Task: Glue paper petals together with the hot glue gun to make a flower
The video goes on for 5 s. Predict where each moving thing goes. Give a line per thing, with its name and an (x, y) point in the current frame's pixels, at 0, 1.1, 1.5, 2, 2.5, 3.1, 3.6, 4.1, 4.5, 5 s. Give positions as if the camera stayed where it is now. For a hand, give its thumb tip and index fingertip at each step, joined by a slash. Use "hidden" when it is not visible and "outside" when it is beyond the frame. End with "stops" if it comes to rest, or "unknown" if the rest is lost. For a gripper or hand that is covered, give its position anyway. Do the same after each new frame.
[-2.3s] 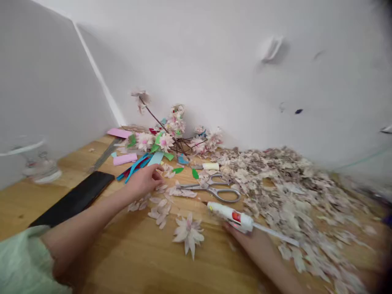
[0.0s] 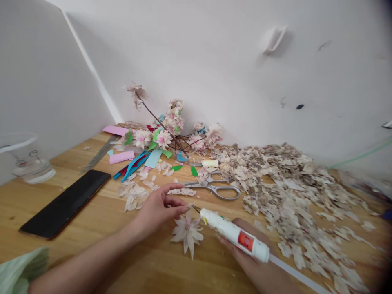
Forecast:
white hot glue gun: hidden hidden hidden hidden (239, 224) (242, 211) stops
pale pink paper flower: (187, 232) (187, 232) (187, 232) (187, 232) (187, 232) (187, 232) (186, 234) (195, 230) stops
small paper petal: (189, 206) (189, 206) (189, 207) (190, 206) (187, 204) (181, 199) hidden hidden hidden hidden
left hand: (193, 209)/(183, 188) (194, 210)/(185, 189) (194, 209)/(186, 189) (195, 210)/(186, 189) (190, 208)/(184, 186) (182, 201)/(173, 181) (175, 202)/(173, 181) (176, 225)/(189, 209) (180, 230)/(201, 215) (180, 231)/(205, 217)

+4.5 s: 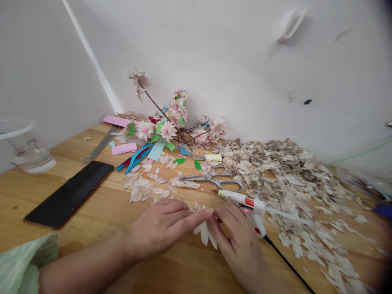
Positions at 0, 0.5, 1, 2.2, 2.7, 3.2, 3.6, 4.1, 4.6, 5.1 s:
pale pink paper flower: (206, 222) (206, 222) (209, 214) (207, 216) (208, 216) (208, 217) (208, 217) (202, 217) (201, 222) (202, 223)
left hand: (189, 221)/(212, 207) (189, 222)/(215, 209) (178, 223)/(202, 205) (177, 228)/(199, 197) (180, 225)/(208, 213) (176, 223)/(201, 203) (177, 223)/(204, 207) (165, 192)/(167, 164) (156, 175)/(152, 151) (146, 164)/(149, 144)
right hand: (213, 216)/(207, 218) (213, 216)/(206, 217) (216, 213)/(211, 218) (215, 217)/(212, 223) (215, 217)/(212, 224) (216, 217)/(213, 223) (215, 217)/(212, 224) (211, 215)/(207, 223) (207, 220)/(205, 210) (257, 245)/(273, 253)

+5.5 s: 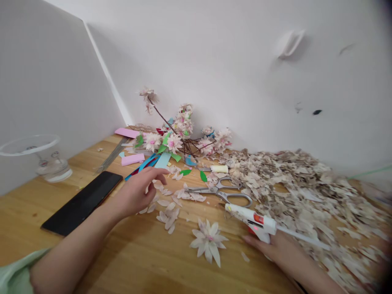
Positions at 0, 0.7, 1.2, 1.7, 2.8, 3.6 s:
white hot glue gun: (255, 219) (255, 218) (254, 216) (256, 218) (255, 217) (274, 209)
left hand: (151, 186)/(169, 175) (146, 193)/(159, 183) (152, 198)/(163, 189) (156, 188)/(163, 178) (160, 188)/(159, 172) (171, 183)/(163, 166)
right hand: (246, 232)/(247, 227) (246, 226)/(244, 222) (245, 226)/(245, 227) (242, 226)/(240, 222) (242, 228)/(238, 225) (252, 220)/(244, 217)

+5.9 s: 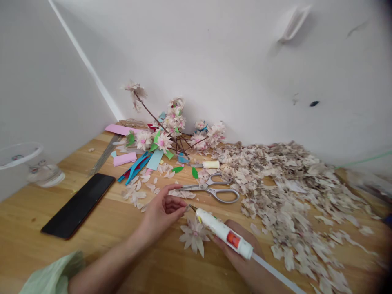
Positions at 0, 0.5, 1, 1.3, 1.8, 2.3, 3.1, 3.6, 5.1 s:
pale pink paper flower: (195, 235) (195, 235) (195, 235) (195, 235) (195, 233) (201, 235) (204, 230) (205, 227) (201, 225)
left hand: (190, 209)/(180, 188) (190, 208)/(180, 187) (183, 209)/(181, 188) (183, 212)/(185, 194) (183, 216)/(192, 205) (187, 231)/(202, 222) (181, 234)/(202, 221) (182, 239)/(206, 216) (98, 213)/(80, 188)

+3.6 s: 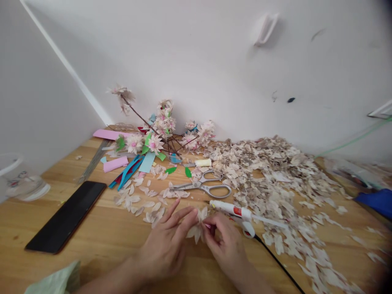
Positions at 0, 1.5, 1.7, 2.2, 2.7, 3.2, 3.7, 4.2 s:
pale pink paper flower: (200, 224) (195, 223) (195, 222) (193, 223) stops
left hand: (178, 238)/(199, 213) (90, 222)/(69, 198) (95, 228)/(79, 201) (57, 240)/(48, 211) (75, 237)/(72, 205) (70, 232)/(63, 203) (73, 236)/(64, 205) (78, 240)/(75, 211)

